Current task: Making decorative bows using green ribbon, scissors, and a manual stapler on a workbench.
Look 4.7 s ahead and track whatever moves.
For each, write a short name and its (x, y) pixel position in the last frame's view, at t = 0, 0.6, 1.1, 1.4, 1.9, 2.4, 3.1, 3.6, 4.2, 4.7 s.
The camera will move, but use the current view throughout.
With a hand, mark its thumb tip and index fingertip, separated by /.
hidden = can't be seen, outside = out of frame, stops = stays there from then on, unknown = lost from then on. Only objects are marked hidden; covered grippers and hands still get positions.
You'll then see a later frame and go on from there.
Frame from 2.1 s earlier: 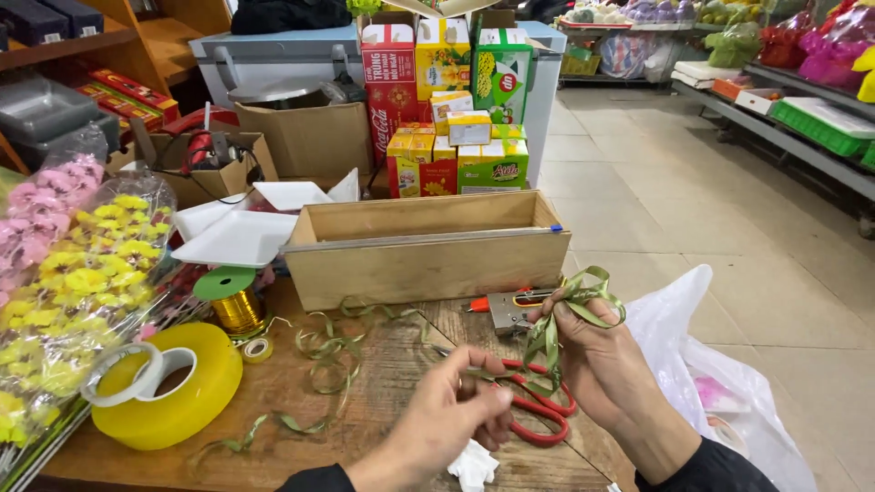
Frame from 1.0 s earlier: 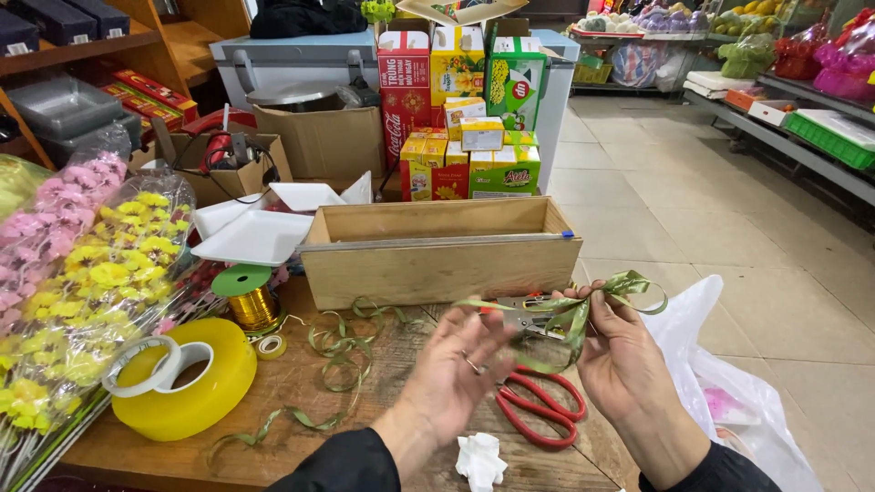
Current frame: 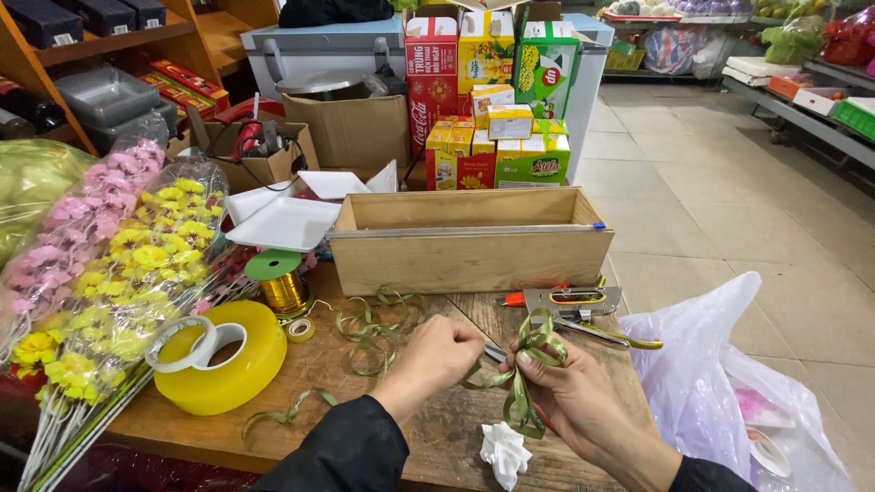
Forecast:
green ribbon bow: (530, 358) (553, 344) (588, 324) (568, 337) (567, 339) (562, 352) (571, 327) (577, 322) (564, 358) (549, 353)
left hand: (471, 347)/(469, 366) (486, 345)/(495, 336) (501, 357)/(505, 334) (479, 317)/(464, 314) (489, 317)/(476, 303) (511, 354)/(520, 326) (459, 310)/(456, 295) (461, 316)/(460, 299) (499, 341)/(505, 321) (517, 359)/(524, 325)
right hand: (518, 359)/(515, 348) (540, 342)/(536, 335) (574, 315)/(571, 304) (554, 334)/(552, 326) (552, 332)/(549, 324) (552, 342)/(544, 333) (566, 329)/(563, 320) (572, 325)/(573, 311) (546, 341)/(543, 335) (541, 350)/(532, 337)

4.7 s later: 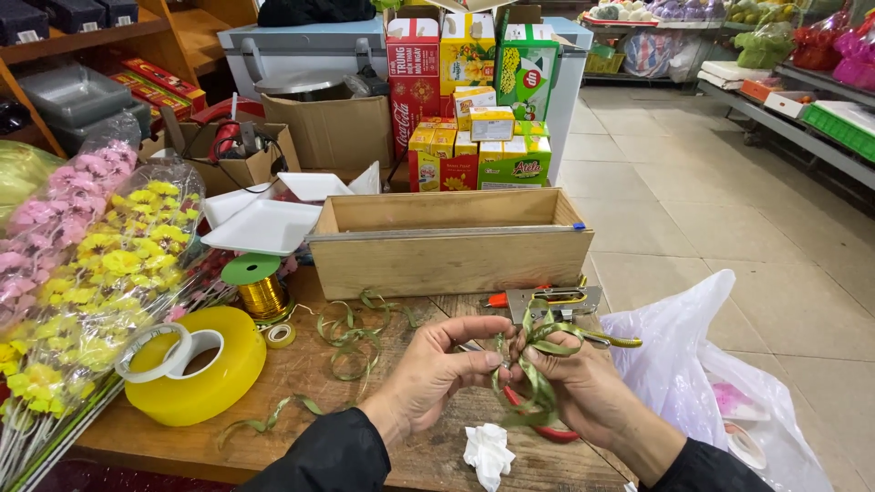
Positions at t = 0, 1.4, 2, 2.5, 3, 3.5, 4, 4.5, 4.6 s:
green ribbon bow: (533, 353) (539, 351) (537, 362) (576, 355) (548, 351) (541, 353) stops
left hand: (501, 360)/(508, 325) (519, 375)/(520, 315) (490, 343)/(497, 302) (476, 352)/(486, 336) (498, 356)/(512, 309) (514, 367)/(525, 309) (511, 364)/(527, 306) (519, 367)/(530, 304) (518, 368)/(528, 305)
right hand: (525, 350)/(516, 338) (524, 341)/(515, 331) (535, 345)/(531, 354) (567, 351)/(559, 346) (560, 348)/(516, 339) (554, 350)/(515, 348) (527, 350)/(517, 345) stops

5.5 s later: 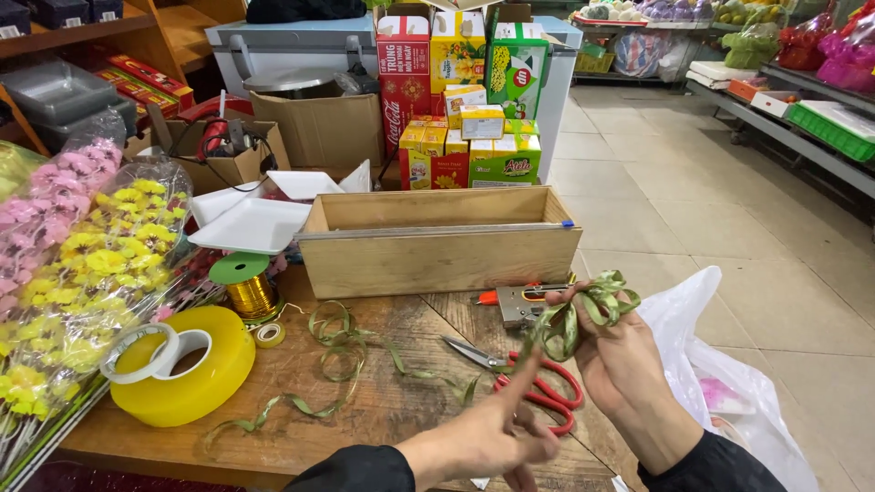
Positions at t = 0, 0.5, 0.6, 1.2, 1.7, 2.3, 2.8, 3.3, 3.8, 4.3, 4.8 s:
green ribbon bow: (582, 309) (591, 314) (579, 329) (535, 363) (531, 361) (531, 358) (529, 352) (567, 338) (549, 355) (543, 353) (540, 354)
left hand: (559, 447)/(534, 343) (421, 286)/(438, 276) (430, 291)/(444, 279) (485, 354)/(498, 320) (499, 369)/(509, 316) (501, 372)/(511, 316) (484, 348)/(504, 324) (470, 362)/(493, 332) (488, 353)/(505, 316) (508, 364)/(518, 306) (513, 368)/(523, 309)
right hand: (574, 298)/(580, 288) (583, 308)/(584, 294) (566, 320)/(563, 305) (515, 352)/(516, 340) (511, 348)/(508, 339) (511, 350)/(507, 335) (539, 357)/(525, 351) (576, 339)/(555, 322) (524, 346)/(524, 333) (536, 327)/(514, 332) (523, 340)/(517, 329)

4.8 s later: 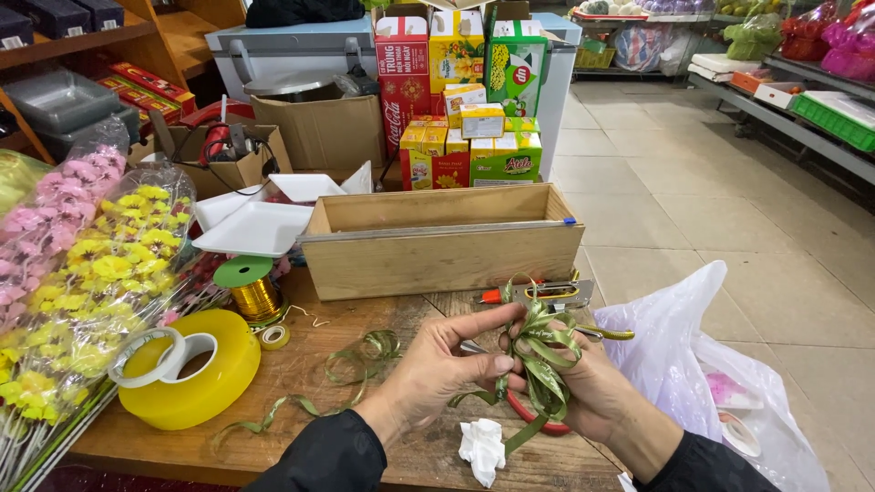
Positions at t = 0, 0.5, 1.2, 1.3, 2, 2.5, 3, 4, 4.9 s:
green ribbon bow: (541, 353) (530, 351) (586, 308) (600, 304) (572, 337) (637, 308) (590, 314) (569, 347) (547, 347)
left hand: (513, 367)/(523, 308) (505, 372)/(516, 311) (536, 408)/(514, 308) (533, 405)/(500, 314) (433, 297)/(420, 279) (389, 295)/(344, 320) (528, 430)/(557, 343) (489, 333)/(462, 329) (514, 363)/(520, 310)
right hand: (524, 338)/(518, 328) (514, 353)/(512, 336) (575, 296)/(578, 285) (591, 292)/(595, 280) (565, 316)/(557, 318) (624, 292)/(636, 275) (580, 307)/(579, 293) (549, 341)/(543, 332) (543, 335)/(519, 337)

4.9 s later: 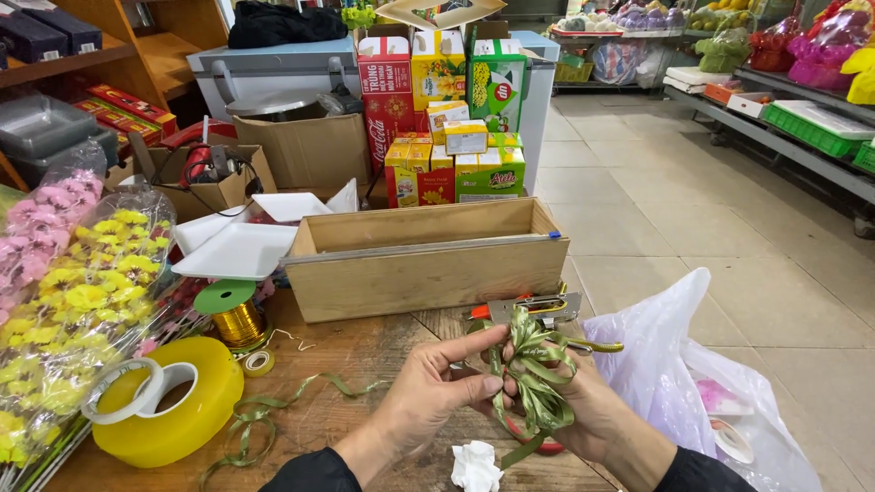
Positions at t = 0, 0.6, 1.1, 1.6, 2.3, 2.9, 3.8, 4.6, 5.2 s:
green ribbon bow: (535, 366) (535, 368) (536, 370) (527, 374) (518, 387) (570, 360) (536, 362) (536, 364) (545, 351)
left hand: (501, 385)/(506, 329) (504, 388)/(511, 328) (504, 391)/(514, 332) (473, 341)/(479, 316) (492, 388)/(499, 342) (469, 398)/(490, 370) (506, 391)/(513, 326) (510, 393)/(515, 327) (486, 375)/(500, 318)
right hand: (530, 355)/(507, 356) (537, 357)/(514, 348) (521, 361)/(513, 353) (544, 378)/(521, 373) (540, 381)/(512, 358) (559, 358)/(544, 347) (525, 360)/(514, 343) (517, 365)/(512, 340) (532, 357)/(518, 338)

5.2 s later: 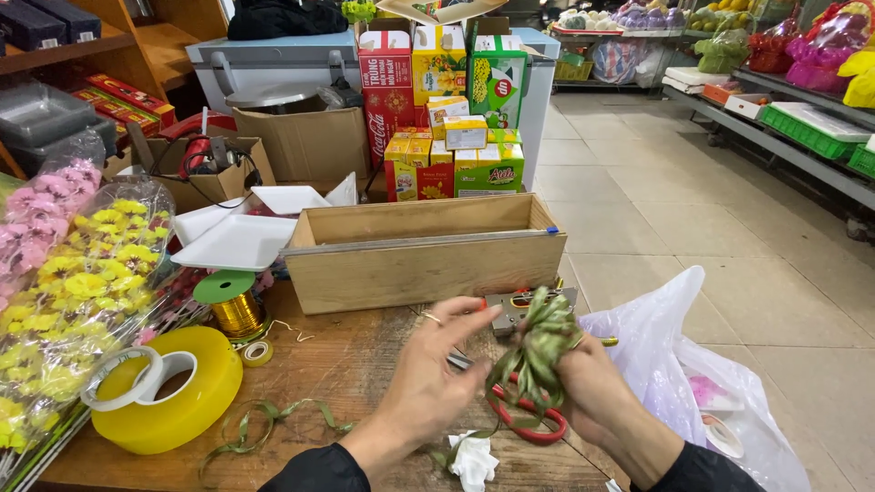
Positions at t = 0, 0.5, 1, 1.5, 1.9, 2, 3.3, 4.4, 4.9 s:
green ribbon bow: (543, 344) (582, 322) (561, 350) (535, 359) (531, 354) (533, 354) (531, 377) (541, 356) (534, 359)
left hand: (485, 366)/(500, 311) (521, 421)/(493, 337) (449, 315)/(456, 299) (484, 358)/(489, 337) (500, 372)/(505, 322) (501, 372)/(507, 320) (477, 331)/(480, 315) (495, 368)/(503, 314) (503, 366)/(508, 311)
right hand: (530, 351)/(516, 331) (571, 306)/(568, 303) (538, 340)/(533, 326) (511, 363)/(509, 350) (510, 350)/(504, 344) (513, 348)/(506, 341) (567, 379)/(523, 354) (518, 351)/(514, 338) (517, 349)/(506, 346)

